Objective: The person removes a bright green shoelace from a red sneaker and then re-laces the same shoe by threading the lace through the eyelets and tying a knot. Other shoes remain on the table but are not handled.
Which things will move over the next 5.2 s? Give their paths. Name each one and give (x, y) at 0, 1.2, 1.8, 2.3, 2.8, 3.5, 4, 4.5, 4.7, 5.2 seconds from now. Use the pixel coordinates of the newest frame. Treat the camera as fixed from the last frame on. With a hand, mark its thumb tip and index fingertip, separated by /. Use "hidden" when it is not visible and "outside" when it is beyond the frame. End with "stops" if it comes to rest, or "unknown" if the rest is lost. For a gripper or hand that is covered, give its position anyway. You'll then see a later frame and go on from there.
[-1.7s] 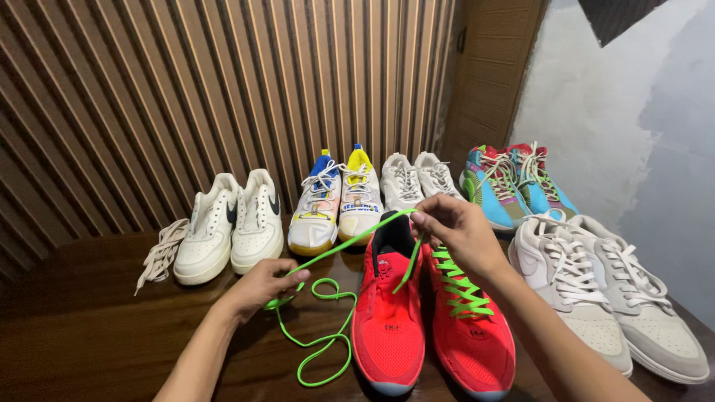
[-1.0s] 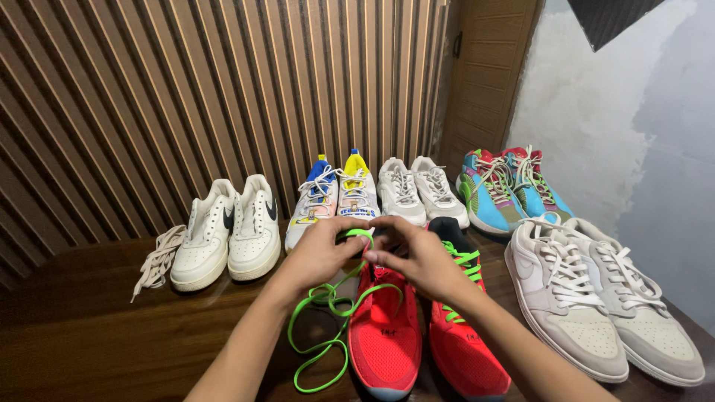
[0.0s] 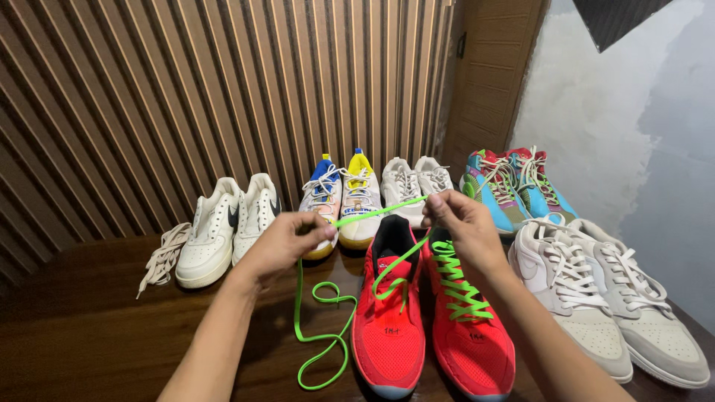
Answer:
bright green shoelace: (341, 251) (362, 262) (388, 278) (359, 202) (322, 178) (394, 243) (386, 226) (325, 253) (302, 290) (326, 333)
left hand: (335, 231)/(333, 240) (360, 227)/(352, 214) (384, 211)/(400, 237) (304, 88)/(320, 103) (206, 54)/(231, 67) (344, 266)/(337, 270) (379, 235)/(384, 249) (283, 179)/(300, 199) (298, 208)/(301, 225) (339, 263)/(335, 275)
right hand: (434, 198)/(426, 211) (389, 225)/(386, 240) (402, 204)/(389, 216) (381, 222)/(366, 245) (379, 229)/(389, 253) (408, 160)/(425, 183) (421, 139)/(424, 165) (365, 290)/(360, 271) (395, 256)/(388, 243) (390, 270)/(389, 251)

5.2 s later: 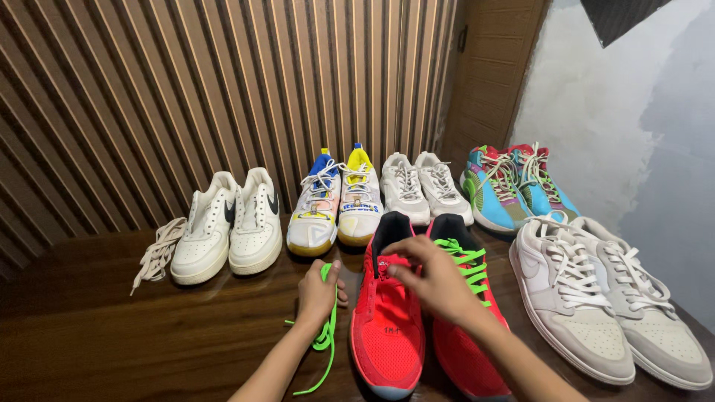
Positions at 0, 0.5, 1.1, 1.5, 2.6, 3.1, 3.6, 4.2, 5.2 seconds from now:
bright green shoelace: (325, 333) (302, 332) (286, 339) (256, 333) (267, 298) (199, 321) (127, 327) (114, 329) (111, 327)
red sneaker: (388, 313) (388, 313) (340, 331) (319, 331) (314, 325) (279, 335) (184, 341) (144, 347) (147, 348)
left hand: (339, 261)/(335, 273) (321, 262)/(306, 266) (296, 277)/(286, 270) (277, 279)/(273, 271) (276, 309)/(255, 298) (189, 333)/(183, 322) (128, 329)/(113, 328) (110, 339)/(103, 329) (119, 335)/(104, 324)
right hand: (392, 270)/(391, 250) (359, 275)/(360, 252) (313, 293)/(312, 265) (294, 294)/(297, 273) (326, 301)/(355, 248) (305, 322)/(323, 276) (213, 338)/(246, 289) (169, 354)/(217, 291) (163, 353)/(183, 305)

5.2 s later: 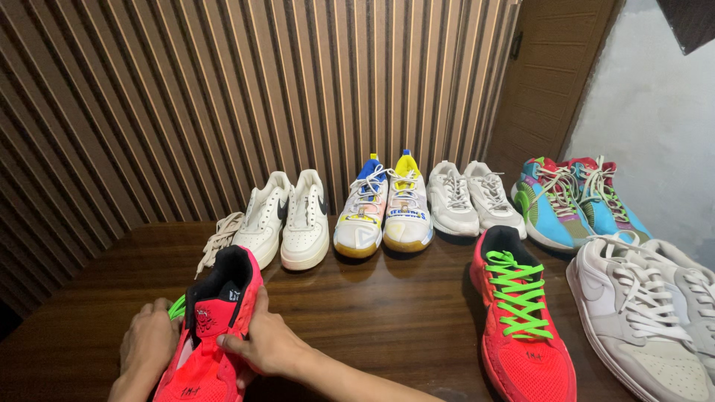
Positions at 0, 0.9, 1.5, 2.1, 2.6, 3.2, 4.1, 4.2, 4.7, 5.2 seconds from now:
bright green shoelace: (177, 310) (186, 331) stops
red sneaker: (212, 335) (236, 313) stops
red sneaker: (521, 316) (521, 316) (529, 325) (472, 323) (465, 322) stops
bright green shoelace: (516, 293) (516, 293) (516, 293) (516, 293) (516, 293) (454, 291) stops
left hand: (179, 318)/(167, 307) (225, 239)/(204, 215) (511, 284)/(488, 245) (460, 276)/(447, 251) (454, 274)/(434, 243) (453, 239)/(450, 238) (446, 244)/(445, 244) (446, 245)/(445, 245) (449, 263)/(450, 255) (453, 262)/(454, 252)
right hand: (222, 341)/(240, 297) (324, 303)/(324, 290) (533, 261)/(531, 244) (480, 270)/(481, 258) (471, 268)/(470, 253) (471, 256)/(466, 244) (483, 260)/(485, 255) (487, 254)/(489, 247) (481, 280)/(484, 269) (479, 265)/(474, 250)

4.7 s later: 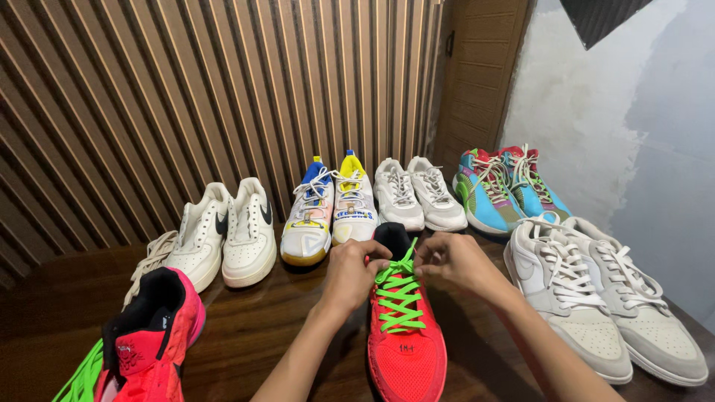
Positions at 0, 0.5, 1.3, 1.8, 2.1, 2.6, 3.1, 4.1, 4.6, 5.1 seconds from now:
left hand: (385, 260)/(386, 252) (389, 259)/(388, 249) (341, 263)/(344, 254) (391, 259)/(386, 256) (368, 255)/(364, 253) (343, 255)/(340, 255) (393, 260)/(391, 253) (380, 226)/(376, 211) (315, 209)/(310, 198) (330, 248)/(325, 236)
right hand: (417, 273)/(420, 262) (414, 259)/(408, 245) (450, 255)/(450, 247) (410, 263)/(418, 253) (425, 262)/(431, 253) (456, 251)/(459, 241) (407, 261)/(409, 246) (419, 219)/(420, 221) (488, 190)/(486, 193) (450, 247)/(455, 226)

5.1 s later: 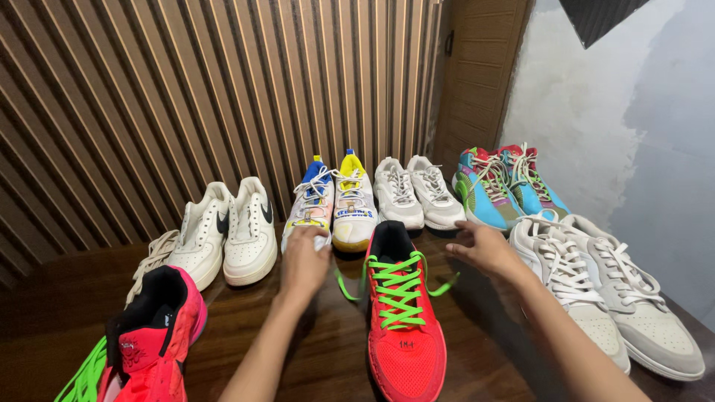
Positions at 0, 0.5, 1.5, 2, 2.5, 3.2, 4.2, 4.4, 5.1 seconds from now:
bright green shoelace: (398, 286) (413, 288) (402, 289) stops
left hand: (331, 247)/(326, 235) (425, 263)/(410, 254) (407, 255)/(406, 255) (409, 255)/(419, 248) (408, 254)/(415, 246) (406, 254)/(414, 247) (400, 258)/(413, 248) (401, 257)/(415, 246) (391, 256)/(412, 247)
right hand: (450, 246)/(455, 226) (435, 255)/(416, 244) (427, 248)/(427, 237) (424, 259)/(432, 265) (451, 267)/(452, 265) (428, 259)/(435, 257) (428, 254)/(430, 250) (437, 251)/(444, 247) (432, 251)/(432, 250)

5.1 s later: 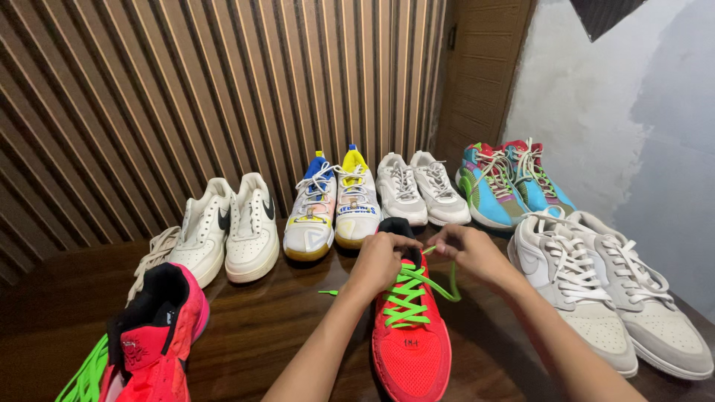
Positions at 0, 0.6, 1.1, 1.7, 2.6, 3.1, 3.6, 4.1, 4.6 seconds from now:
left hand: (396, 253)/(417, 244) (396, 236)/(402, 226) (371, 256)/(378, 246) (361, 228)/(362, 223) (381, 259)/(362, 272) (379, 257)/(372, 269) (377, 266)/(373, 274) (382, 259)/(364, 271) (372, 276)/(367, 283)
right hand: (436, 248)/(436, 247) (452, 262)/(450, 248) (385, 269)/(389, 251) (390, 266)/(395, 253) (384, 253)/(376, 246) (389, 253)/(379, 247) stops

